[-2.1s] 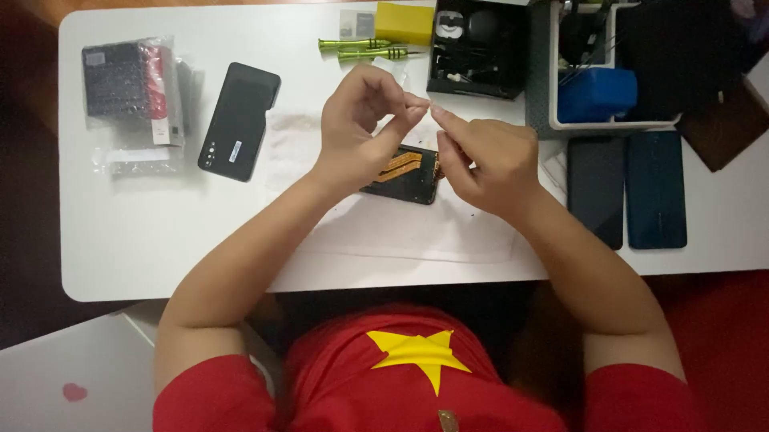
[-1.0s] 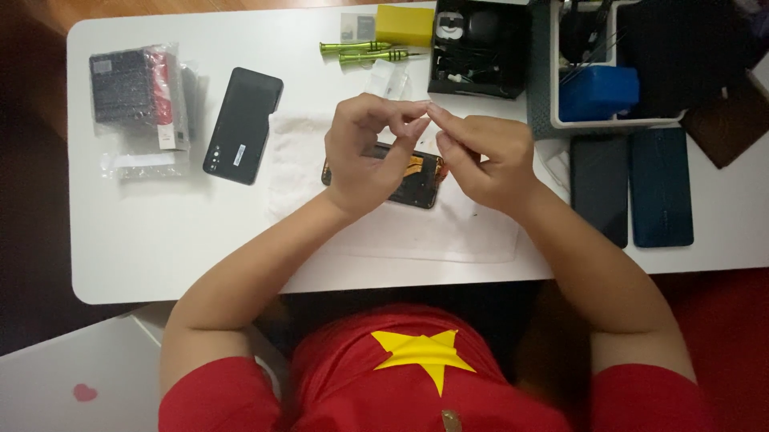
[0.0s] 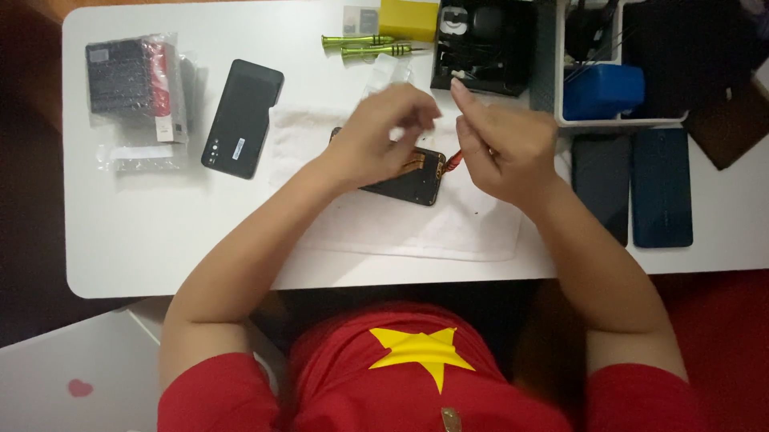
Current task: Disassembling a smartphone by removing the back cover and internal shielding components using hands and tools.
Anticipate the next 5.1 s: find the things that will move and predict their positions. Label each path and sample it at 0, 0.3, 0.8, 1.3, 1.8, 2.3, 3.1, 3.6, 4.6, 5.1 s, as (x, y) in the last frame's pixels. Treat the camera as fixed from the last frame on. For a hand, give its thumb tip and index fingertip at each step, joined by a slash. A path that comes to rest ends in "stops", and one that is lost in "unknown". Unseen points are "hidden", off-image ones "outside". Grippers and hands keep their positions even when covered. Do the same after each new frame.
opened black smartphone with orange flex cables: (388, 169) (387, 167) (386, 165) (386, 163) (388, 152) stops
left hand: (405, 129)/(433, 119) (422, 213)/(443, 156) (428, 207)/(443, 152) (426, 207)/(443, 152) (445, 178)/(453, 134) (445, 142)/(469, 123) (449, 166)/(456, 152) (455, 182)/(448, 134) (427, 194)/(438, 129) (429, 192)/(437, 129)
right hand: (466, 116)/(456, 89) (462, 120)/(453, 93) (460, 120)/(447, 95) (456, 125)/(444, 99) (451, 129)/(434, 97) (454, 130)/(445, 93) (450, 134)/(435, 95) (451, 136)/(434, 95) (460, 129)/(444, 97) (451, 132)/(434, 103)

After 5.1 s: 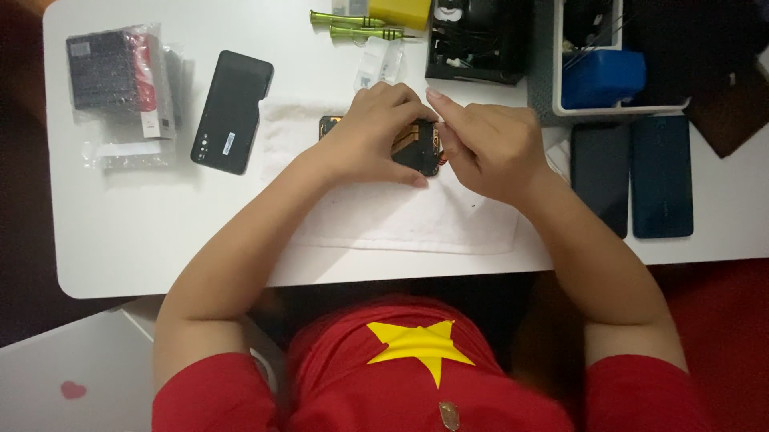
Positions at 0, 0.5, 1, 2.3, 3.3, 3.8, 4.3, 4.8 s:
left hand: (425, 185)/(433, 120) (426, 187)/(441, 121) (424, 188)/(441, 122) (449, 174)/(448, 152) (444, 170)/(451, 160) (452, 167)/(441, 147) (444, 179)/(453, 150) (448, 168)/(436, 141)
right hand: (447, 122)/(428, 93) (444, 126)/(427, 103) (443, 128)/(430, 100) (441, 144)/(418, 109) (440, 140)/(420, 104) stops

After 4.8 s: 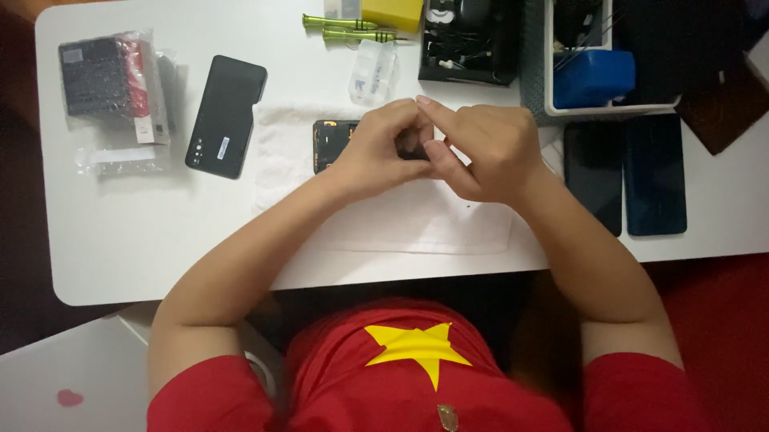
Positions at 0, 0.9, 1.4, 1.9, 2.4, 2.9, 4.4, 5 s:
red precision screwdriver: hidden hidden (447, 142) (442, 146) (437, 150) (434, 152) (422, 161) (422, 161)
left hand: (443, 169)/(431, 142) (432, 167)/(440, 157) (436, 171)/(438, 136) (438, 178)/(445, 148) (414, 111)/(418, 121) (424, 119)/(420, 128) (427, 172)/(431, 166) (435, 183)/(439, 153)
right hand: (436, 139)/(418, 102) (434, 141)/(417, 103) (432, 136)/(417, 103) (437, 136)/(420, 103) (454, 125)/(450, 134) (442, 130)/(445, 139) (422, 150)/(403, 116) (418, 152)/(402, 119)

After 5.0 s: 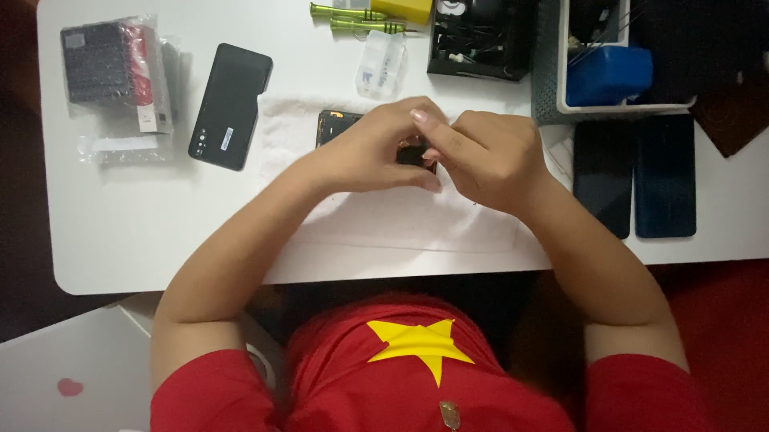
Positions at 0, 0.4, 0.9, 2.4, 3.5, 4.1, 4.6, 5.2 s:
red precision screwdriver: (431, 157) (430, 159) hidden hidden (433, 149) (436, 147) (518, 133) (486, 160)
left hand: (444, 180)/(449, 149) (440, 181)/(446, 151) (435, 164)/(445, 148) (442, 166)/(446, 147) (442, 168)/(442, 128) (431, 159)/(439, 143) (401, 176)/(407, 120) (427, 181)/(424, 122)
right hand: (428, 148)/(412, 113) (428, 146)/(412, 114) (436, 138)/(420, 110) (435, 130)/(420, 116) (436, 129)/(422, 113) (440, 121)/(425, 114) (560, 69)/(538, 100) (487, 94)/(490, 83)

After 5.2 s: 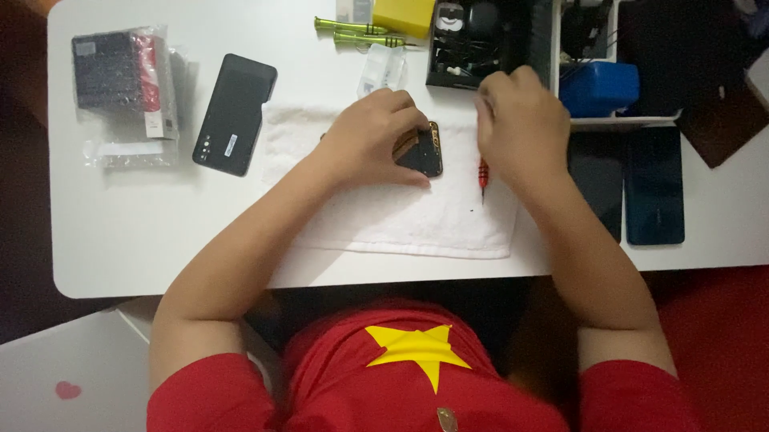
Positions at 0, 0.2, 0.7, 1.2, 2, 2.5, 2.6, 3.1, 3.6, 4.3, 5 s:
small silver metal cylinder tool: hidden hidden hidden (473, 76) (600, 49) (455, 127) (453, 125) (446, 138) (446, 139) (433, 152) (440, 149)
left hand: (426, 189)/(423, 131) (445, 173)/(431, 132) (431, 124)/(441, 100) (417, 134)/(446, 94) (455, 64)/(430, 83) (435, 195)/(427, 117) (426, 195)/(422, 123) (425, 183)/(422, 122) stops
right hand: (483, 106)/(486, 96) (475, 87)/(472, 75) (455, 81)/(454, 69) (476, 55)/(483, 64) (615, 59)/(631, 59) (465, 129)/(469, 122) (462, 132)/(463, 117) (453, 143)/(444, 132) (455, 141)/(443, 131) (441, 146)/(429, 140) (452, 143)/(441, 139)

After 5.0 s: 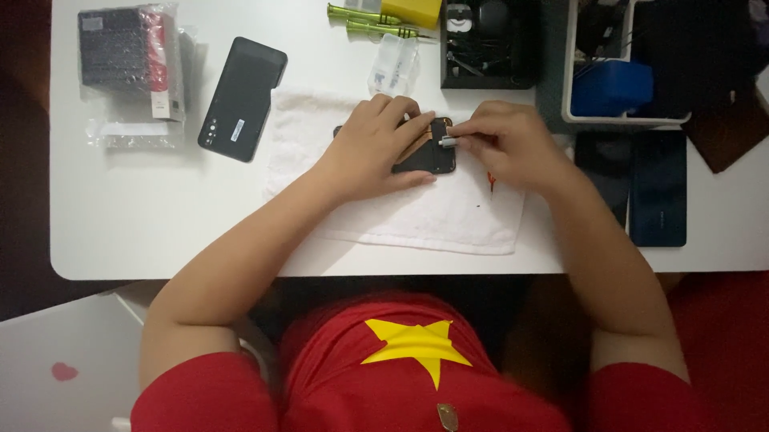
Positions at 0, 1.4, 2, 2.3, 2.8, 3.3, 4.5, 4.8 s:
small silver metal cylinder tool: (449, 142) (436, 163) (447, 164) (451, 166) (450, 166) (451, 162) (476, 110) (461, 118)
left hand: (434, 177)/(432, 119) (432, 180)/(431, 119) (431, 183)/(432, 117) (432, 183)/(433, 117) (433, 182)/(433, 117) (434, 182)/(433, 118) (443, 118)/(442, 133) (443, 122)/(449, 110)
right hand: (461, 135)/(451, 131) (444, 158)/(435, 154) (463, 158)/(444, 156) (463, 161)/(448, 158) (465, 163)/(450, 160) (457, 156)/(452, 156) (490, 100)/(474, 97) (480, 109)/(470, 100)

